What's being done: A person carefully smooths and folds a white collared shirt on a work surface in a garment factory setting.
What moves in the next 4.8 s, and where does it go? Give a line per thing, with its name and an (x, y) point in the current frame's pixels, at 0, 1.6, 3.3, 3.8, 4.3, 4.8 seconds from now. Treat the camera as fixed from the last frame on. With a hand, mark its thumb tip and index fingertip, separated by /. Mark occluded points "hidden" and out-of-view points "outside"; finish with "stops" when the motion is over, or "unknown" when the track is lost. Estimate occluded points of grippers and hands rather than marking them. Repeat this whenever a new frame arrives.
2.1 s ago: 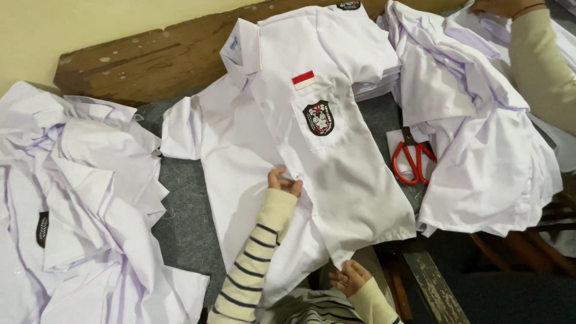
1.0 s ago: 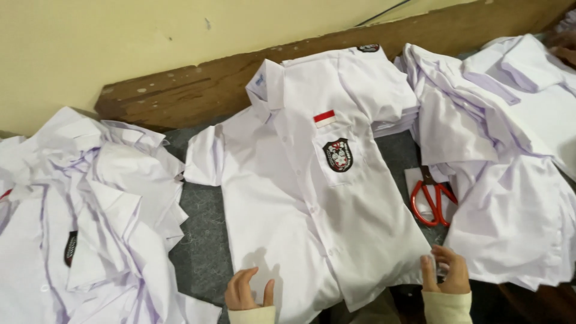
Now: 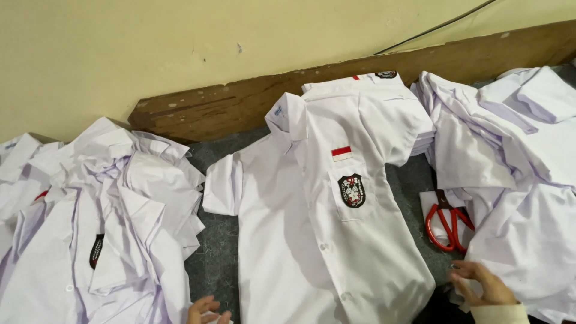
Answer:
white collared shirt with chest badge: (315, 221) (307, 215) hidden (347, 203) (317, 229) (313, 230)
right hand: (455, 278)/(456, 269) (421, 75)/(414, 71) unknown

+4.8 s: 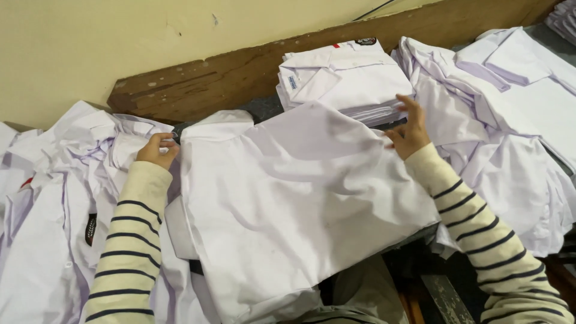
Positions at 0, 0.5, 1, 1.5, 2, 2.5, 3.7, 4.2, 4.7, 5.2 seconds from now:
white collared shirt with chest badge: (301, 202) (296, 207) (293, 217) (294, 206) (314, 195) (317, 179) (311, 182) (308, 179) (310, 182) (311, 172)
left hand: (176, 149)/(171, 137) (191, 152)/(175, 141) (190, 155)/(178, 156) (187, 149)/(178, 136) (193, 129)/(190, 134) (209, 124)/(185, 112) (204, 258)/(197, 269) (204, 268)/(201, 273) (210, 250)/(201, 258) (229, 235)/(222, 225)
right hand: (391, 133)/(402, 96) (360, 140)/(356, 134) (346, 147)/(344, 137) (353, 125)/(356, 117) (400, 84)/(401, 79) (402, 86)/(415, 71) (444, 200)/(457, 205) (455, 205)/(456, 198) (398, 195)/(388, 186) (372, 182)/(363, 166)

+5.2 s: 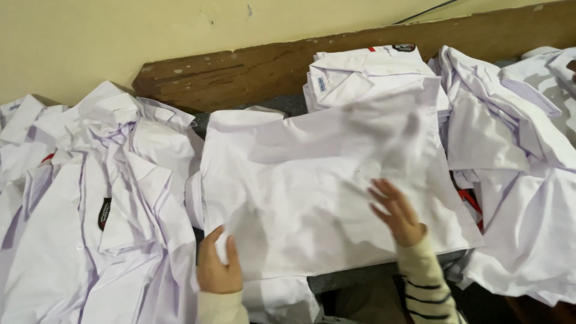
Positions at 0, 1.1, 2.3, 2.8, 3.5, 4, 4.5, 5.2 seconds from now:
white collared shirt with chest badge: (324, 193) (324, 193) (324, 193) (324, 193) (324, 193) (324, 193) (324, 193) (334, 171)
left hand: (232, 239)/(226, 228) (249, 180)/(254, 171) (214, 190)/(214, 186) (236, 188)/(230, 179) (238, 190)/(223, 174) (238, 191)/(224, 174) (231, 166)/(225, 157) (237, 165)/(221, 155)
right hand: (388, 203)/(380, 183) (337, 184)/(322, 181) (420, 204)/(432, 181) (235, 185)/(229, 180) (226, 153)/(222, 140) (227, 140)/(218, 127) (222, 147)/(217, 140) (230, 137)/(223, 135)

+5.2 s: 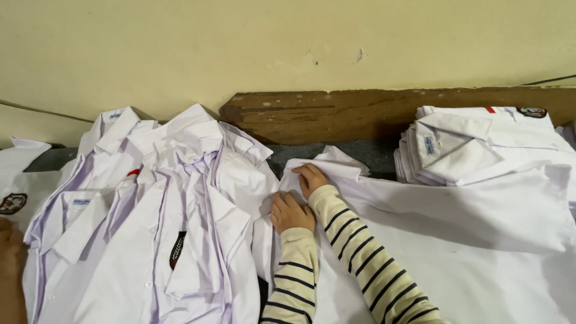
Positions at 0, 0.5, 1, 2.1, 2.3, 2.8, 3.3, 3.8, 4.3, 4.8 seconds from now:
white collared shirt with chest badge: (428, 252) (414, 244) (408, 238) (426, 267) (426, 271) (450, 300) stops
left hand: (302, 208)/(288, 194) (309, 202)/(291, 189) (310, 202)/(289, 188) (307, 316)/(280, 294) outside/(282, 321) outside/(283, 322) outside/(287, 320) outside/(286, 321) outside (283, 297)/(289, 274)
right hand: (298, 175)/(292, 171) (288, 165)/(289, 162) (282, 156)/(281, 153) (282, 164)/(277, 164) (281, 161)/(277, 165) (278, 182)/(278, 163) (297, 256)/(292, 226) (288, 297)/(279, 260) outside/(306, 295) (506, 299)/(467, 271)

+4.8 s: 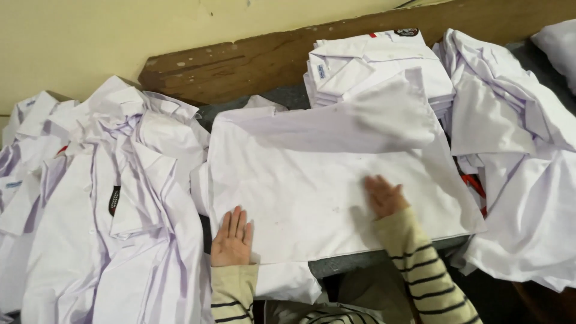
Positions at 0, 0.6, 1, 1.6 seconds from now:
right hand: (398, 188)/(375, 178) (299, 192)/(289, 184) (451, 157)/(444, 157) (494, 204)/(485, 192)

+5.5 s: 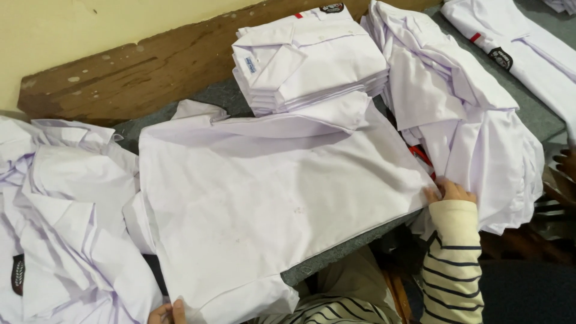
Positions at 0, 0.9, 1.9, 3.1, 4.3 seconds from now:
white collared shirt with chest badge: (275, 198) (280, 206) (283, 209) (275, 187) (288, 181)
left hand: (178, 300)/(174, 307) outside/(178, 306) (165, 319)/(174, 303) (164, 267)/(161, 267) (175, 278)/(172, 279)
right hand: (427, 188)/(436, 184) (440, 215)/(434, 200) (450, 198)/(441, 195) (415, 157)/(421, 160) (416, 155)/(425, 152)

